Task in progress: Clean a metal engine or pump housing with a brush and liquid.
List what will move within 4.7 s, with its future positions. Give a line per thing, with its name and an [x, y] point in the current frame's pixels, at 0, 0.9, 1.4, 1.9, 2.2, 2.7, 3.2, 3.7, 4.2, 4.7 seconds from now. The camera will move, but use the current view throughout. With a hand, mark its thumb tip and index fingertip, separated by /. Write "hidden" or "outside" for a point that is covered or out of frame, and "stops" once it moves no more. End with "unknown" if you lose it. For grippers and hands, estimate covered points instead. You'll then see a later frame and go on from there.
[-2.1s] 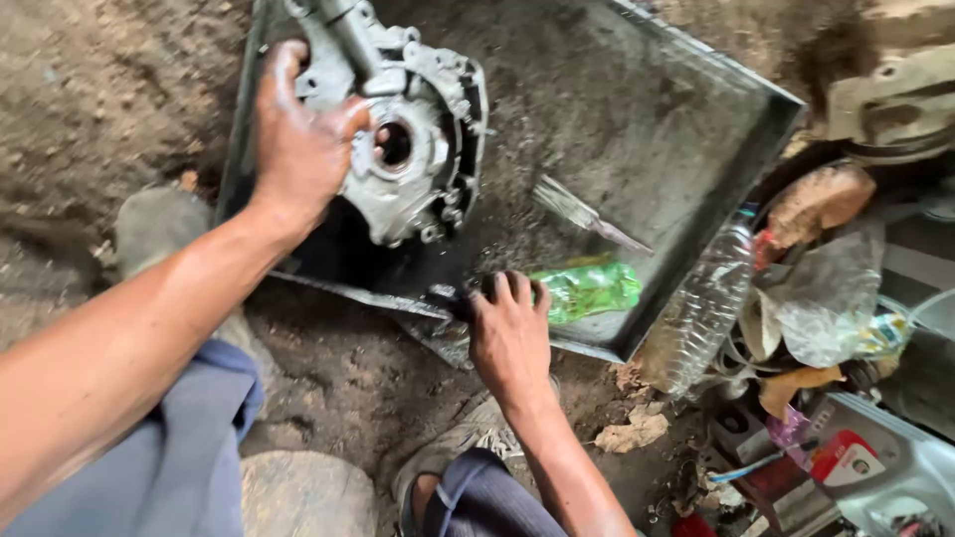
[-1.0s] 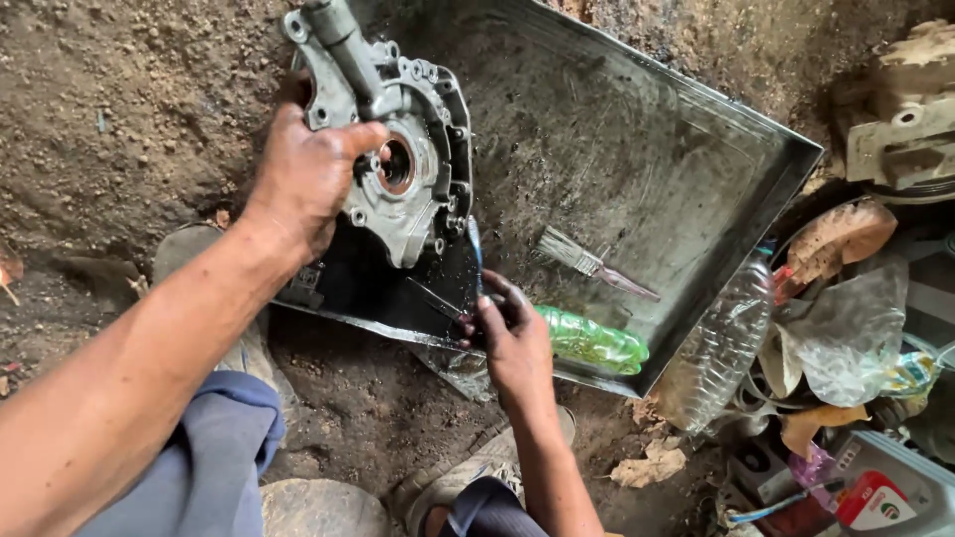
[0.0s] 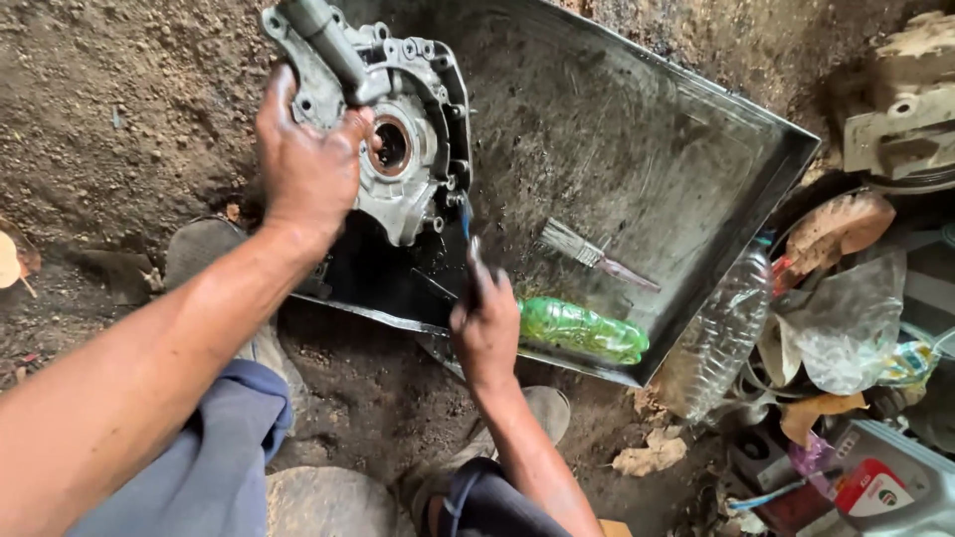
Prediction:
cast metal pump housing: [385, 131] [382, 124] [398, 126] [435, 126] [448, 134] [438, 124] [443, 114] [446, 111] [470, 142] [432, 120]
blue and black toothbrush: [472, 257] [465, 237] [502, 242] [498, 213] [498, 221] [465, 250] [502, 224] [491, 225] [502, 230] [473, 229]
left hand: [362, 109]/[279, 73] [360, 94]/[287, 49] [381, 102]/[335, 31] [415, 114]/[418, 45] [426, 136]/[438, 80] [426, 128]/[422, 57] [429, 119]/[434, 58] [427, 122]/[429, 48] [446, 157]/[452, 83] [403, 113]/[374, 48]
right hand: [471, 288]/[470, 251] [469, 245]/[470, 235] [498, 273]/[499, 256] [508, 246]/[506, 222] [500, 272]/[498, 233] [465, 312]/[467, 256] [519, 272]/[507, 234] [515, 288]/[500, 243] [492, 283]/[495, 235] [473, 287]/[470, 255]

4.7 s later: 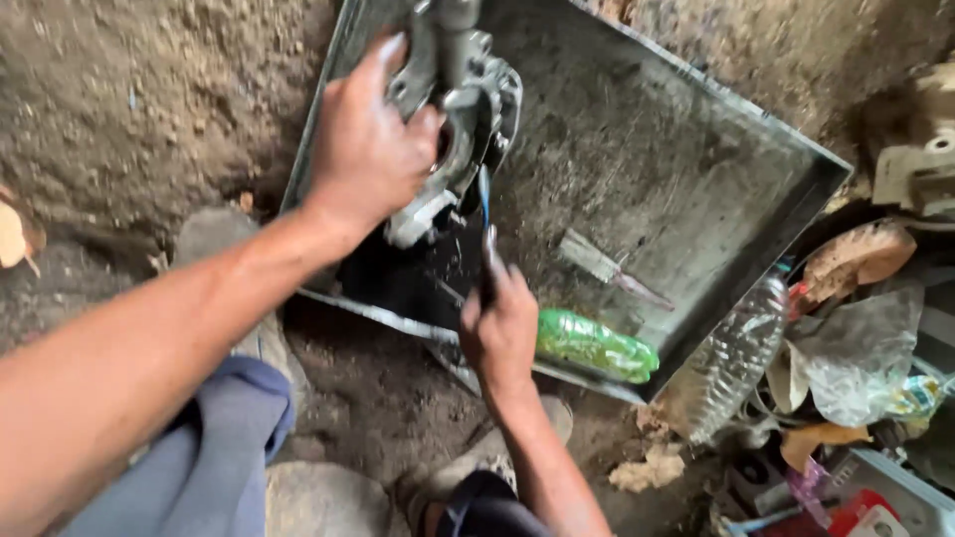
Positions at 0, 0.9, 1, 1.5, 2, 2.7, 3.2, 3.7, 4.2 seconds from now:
cast metal pump housing: [455, 119] [382, 115] [386, 126] [388, 149] [363, 158] [363, 133] [375, 134] [376, 129] [378, 137]
blue and black toothbrush: [486, 231] [476, 257] [495, 261] [454, 275] [460, 312] [482, 260] [477, 217] [479, 202] [479, 270]
left hand: [428, 111]/[403, 44] [353, 99]/[277, 46] [366, 115]/[284, 67] [348, 143]/[277, 117] [340, 123]/[284, 97] [334, 122]/[290, 75] [344, 118]/[273, 98] [338, 116]/[280, 80] [358, 132]/[340, 87]
right hand: [482, 289]/[482, 257] [478, 308]/[480, 266] [481, 315]/[482, 289] [451, 329]/[459, 281] [458, 365]/[461, 299] [476, 302]/[487, 260] [473, 276]/[474, 245] [475, 254]/[475, 229] [484, 303]/[486, 272]

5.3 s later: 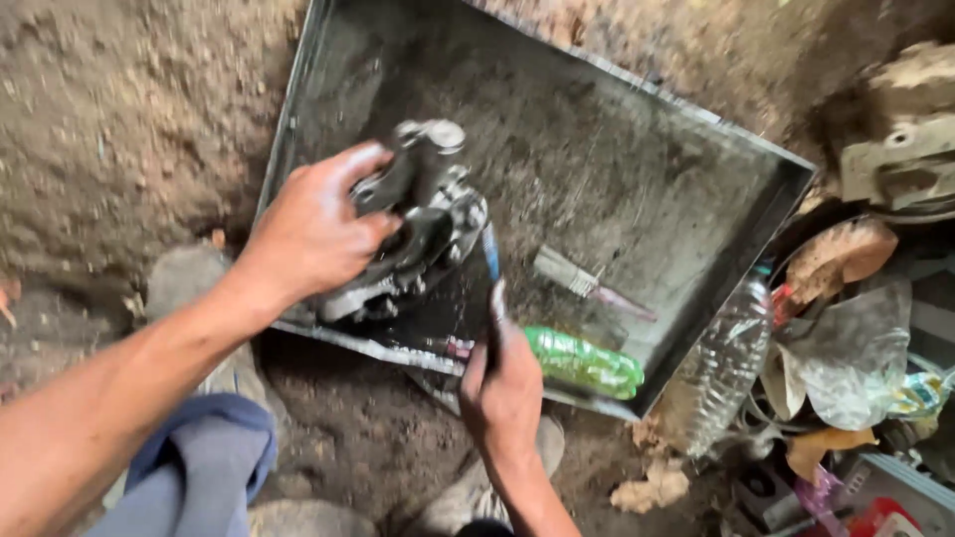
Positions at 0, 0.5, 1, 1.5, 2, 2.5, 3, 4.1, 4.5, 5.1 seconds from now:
cast metal pump housing: [410, 231] [415, 221] [421, 230] [416, 231] [415, 235] [418, 247] [425, 239] [409, 194] [398, 197] [406, 166]
blue and black toothbrush: [494, 283] [472, 261] [477, 220] [431, 253] [396, 276] [422, 266] [439, 230] [448, 339] [494, 323] [508, 312]
left hand: [392, 227]/[388, 176] [398, 209]/[379, 154] [399, 226]/[401, 155] [385, 190]/[405, 123] [365, 137]/[396, 139] [408, 175]/[431, 177] [424, 160]/[426, 190] [381, 116]/[370, 131] [378, 196]/[367, 143] [409, 302]/[424, 209]
right hand: [479, 349]/[480, 308] [468, 308]/[481, 256] [465, 281]/[478, 216] [427, 334]/[420, 303] [389, 346]/[411, 275] [422, 333]/[419, 281] [433, 319]/[443, 249] [445, 395]/[456, 337] [485, 364]/[502, 316] [497, 363]/[508, 320]

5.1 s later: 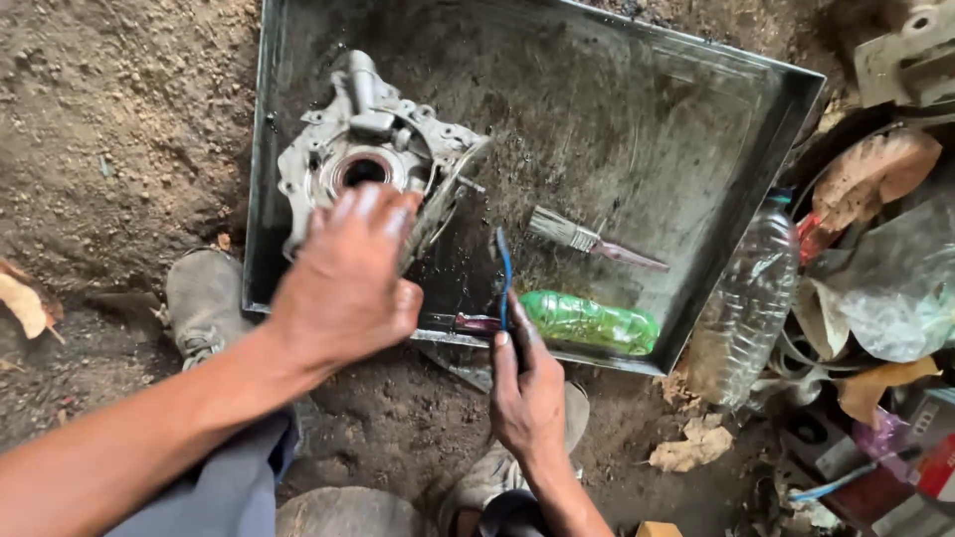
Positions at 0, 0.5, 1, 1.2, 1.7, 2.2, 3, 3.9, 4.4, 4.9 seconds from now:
cast metal pump housing: [376, 164] [452, 209] [457, 228] [465, 225] [489, 209] [472, 212] [427, 211] [308, 171] [330, 176] [355, 182]
blue and black toothbrush: [506, 292] [536, 322] [607, 303] [510, 278] [468, 295] [552, 213] [475, 247] [489, 246] [444, 224] [475, 298]
left hand: [401, 293]/[401, 203] [422, 306]/[454, 218] [388, 277]/[428, 176] [422, 271]/[448, 180] [439, 260]/[457, 147] [406, 266]/[437, 161] [404, 269]/[404, 164] [213, 151]/[229, 85] [297, 175]/[296, 118] [442, 123]/[437, 95]
right hand: [500, 344]/[508, 301] [534, 369]/[534, 311] [613, 370]/[611, 336] [499, 351]/[498, 301] [473, 367]/[467, 303] [522, 282]/[533, 228] [463, 320]/[472, 269] [484, 293]/[501, 240] [461, 291]/[458, 268] [495, 345]/[486, 303]

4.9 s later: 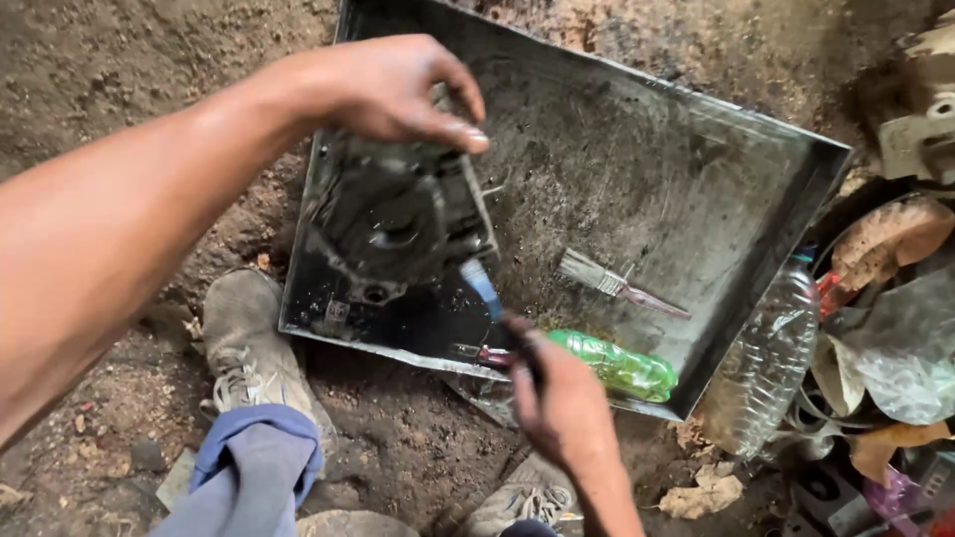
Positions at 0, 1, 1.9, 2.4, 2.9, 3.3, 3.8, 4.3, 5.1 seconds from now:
cast metal pump housing: [397, 201] [413, 186] stops
blue and black toothbrush: [504, 321] [619, 258] [614, 265] stops
flat steel file: hidden hidden [367, 171] [396, 192] [413, 326] [438, 175] [486, 142] [485, 147] [488, 153]
red-handled knife: [489, 355] [489, 355] [489, 355] [489, 355] [456, 339] [522, 283] [501, 234] [497, 233] [556, 212]
left hand: [480, 148]/[475, 120] [340, 308]/[299, 283] [386, 236]/[373, 205] [434, 219]/[429, 193] [365, 339]/[393, 317] [399, 209]/[414, 173] [456, 170]/[476, 133] [457, 179]/[479, 135] [445, 177]/[472, 141]
right hand: [515, 367]/[507, 324] [614, 285]/[627, 262] [482, 367]/[491, 347] [590, 376]/[565, 398] [474, 352]/[472, 342] [523, 308]/[527, 271] [508, 279]/[511, 233] [498, 261]/[502, 250] [510, 221]/[509, 216]

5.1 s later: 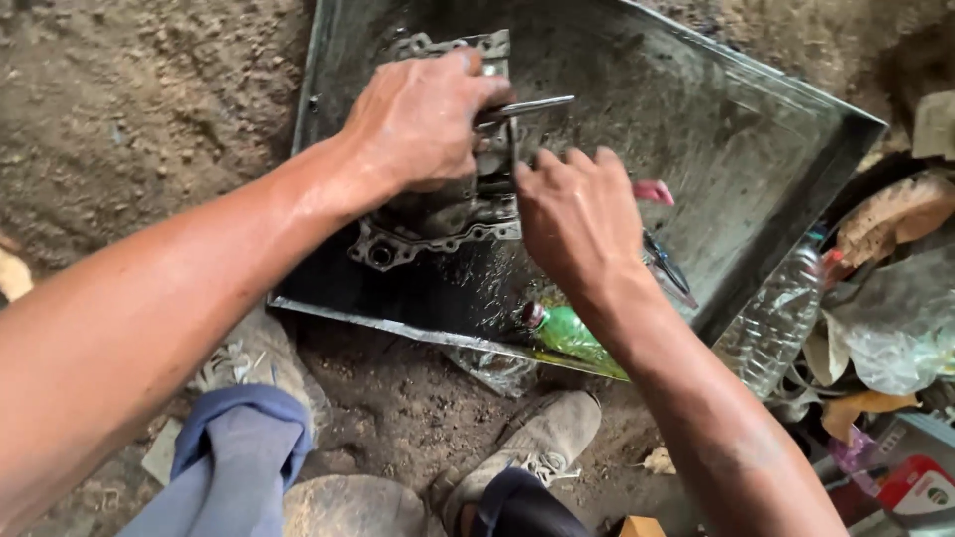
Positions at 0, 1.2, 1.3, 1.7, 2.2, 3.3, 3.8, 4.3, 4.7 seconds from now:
flat steel file: [515, 109] [508, 102] [510, 105] [508, 109] [513, 104] [477, 184] [434, 147] [506, 189] [512, 182]
red-handled knife: [589, 185] [578, 229] [578, 223] [577, 201] [564, 224] [589, 225] stops
green plastic bottle: [579, 337] [579, 337] [579, 337] [579, 337] [579, 337] [607, 314] [597, 328] [723, 350] [716, 368]
left hand: [464, 133]/[498, 92] [465, 141]/[497, 85] [457, 136]/[492, 87] [460, 135]/[493, 90] [451, 125]/[493, 90] [453, 197]/[470, 171] [475, 150]/[491, 114] [501, 183]/[536, 186] [472, 178]/[525, 169]
right hand: [534, 190]/[532, 183] [530, 208]/[536, 205] [550, 212]/[549, 203] [531, 204]/[532, 195] [526, 200]/[528, 200] [664, 296]/[583, 330] [624, 303]/[562, 322] [686, 337]/[696, 306] [641, 329]/[664, 307]

